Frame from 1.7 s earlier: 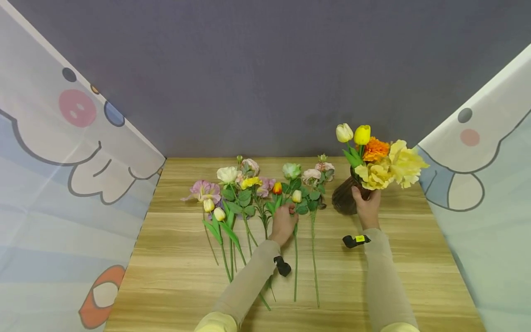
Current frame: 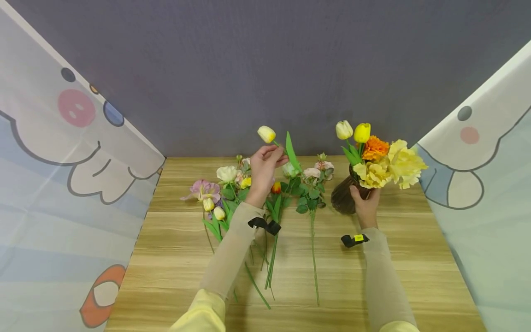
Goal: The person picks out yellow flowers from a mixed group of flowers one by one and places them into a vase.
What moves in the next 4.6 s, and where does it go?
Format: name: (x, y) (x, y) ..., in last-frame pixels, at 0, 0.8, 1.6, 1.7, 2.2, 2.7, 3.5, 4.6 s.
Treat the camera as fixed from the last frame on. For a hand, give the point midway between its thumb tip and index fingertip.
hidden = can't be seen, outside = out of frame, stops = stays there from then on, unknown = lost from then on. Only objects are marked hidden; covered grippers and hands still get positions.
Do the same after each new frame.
pale yellow tulip: (266, 134) (242, 116) (271, 122) (281, 126) (317, 144) (329, 151) (355, 154) (355, 154)
left hand: (282, 146) (264, 122) (293, 130) (302, 135) (334, 151) (344, 161) (347, 166) (283, 204)

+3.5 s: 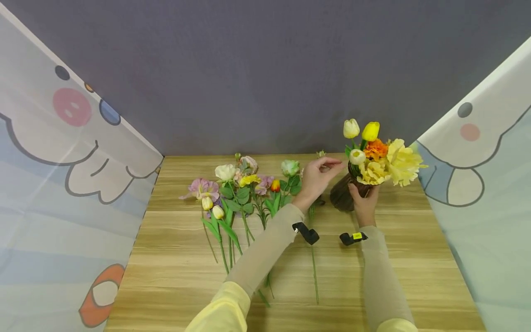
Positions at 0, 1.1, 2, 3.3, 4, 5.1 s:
orange-yellow tulip: (275, 185) (275, 185) (273, 186) (252, 145) (234, 121) (304, 131)
left hand: (346, 164) (282, 203) (274, 204) (267, 162) (259, 127) (322, 142)

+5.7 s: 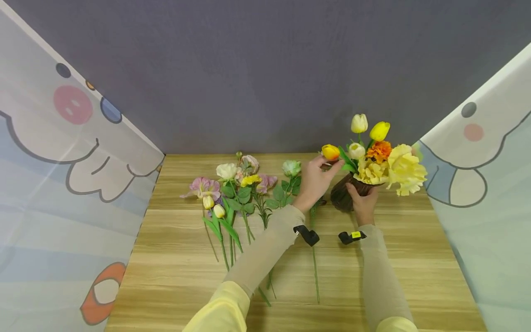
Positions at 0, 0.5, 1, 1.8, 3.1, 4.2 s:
orange-yellow tulip: (330, 152) (344, 146) stops
yellow carnation: (251, 180) (251, 180) (251, 180) (251, 180) (255, 185) (243, 169)
left hand: (346, 161) (344, 167) (301, 192) (261, 205) (261, 208) (258, 189)

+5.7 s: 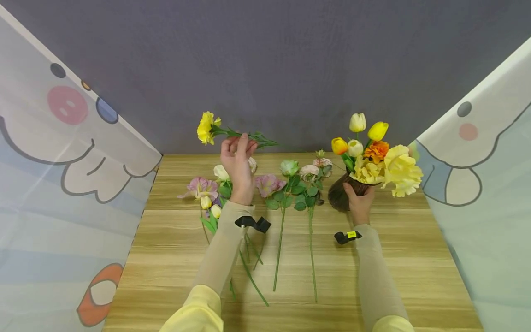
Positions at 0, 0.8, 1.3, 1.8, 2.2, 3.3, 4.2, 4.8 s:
yellow carnation: (207, 127) (241, 120) (266, 102) (298, 142) (306, 155) (328, 127) stops
left hand: (241, 135) (277, 136) (295, 128) (329, 154) (340, 162) (328, 181) (275, 203) (245, 214)

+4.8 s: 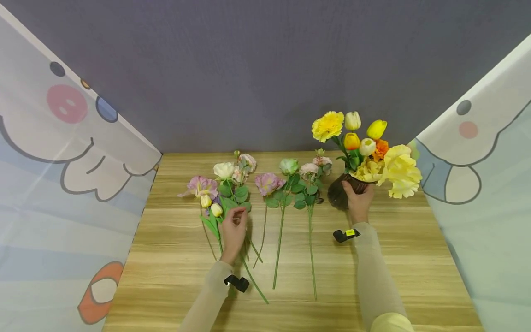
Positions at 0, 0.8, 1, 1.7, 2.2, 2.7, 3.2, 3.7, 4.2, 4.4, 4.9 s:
cream rose: (223, 170) (223, 170) (223, 170) (210, 172) (198, 159) (193, 154) (195, 148) (213, 133) (242, 119) (253, 117) (249, 108)
left hand: (244, 212) (232, 209) (233, 210) (237, 207) (238, 190) (245, 172) (256, 156) (281, 142) (306, 143) (314, 145) (314, 136)

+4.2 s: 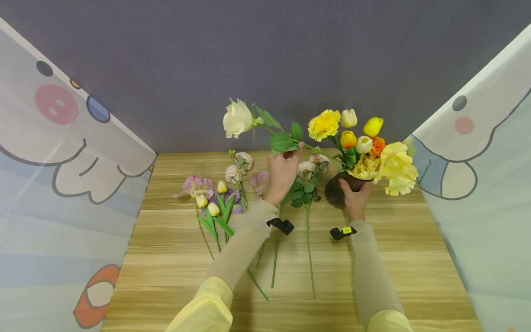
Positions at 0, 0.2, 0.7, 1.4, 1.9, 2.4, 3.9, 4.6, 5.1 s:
cream rose: (236, 118) (248, 116) (244, 106) (260, 100) (292, 116) (290, 130) (328, 140) stops
left hand: (302, 141) (311, 144) (310, 135) (321, 132) (337, 153) (324, 145) (334, 162) (304, 196) (274, 208)

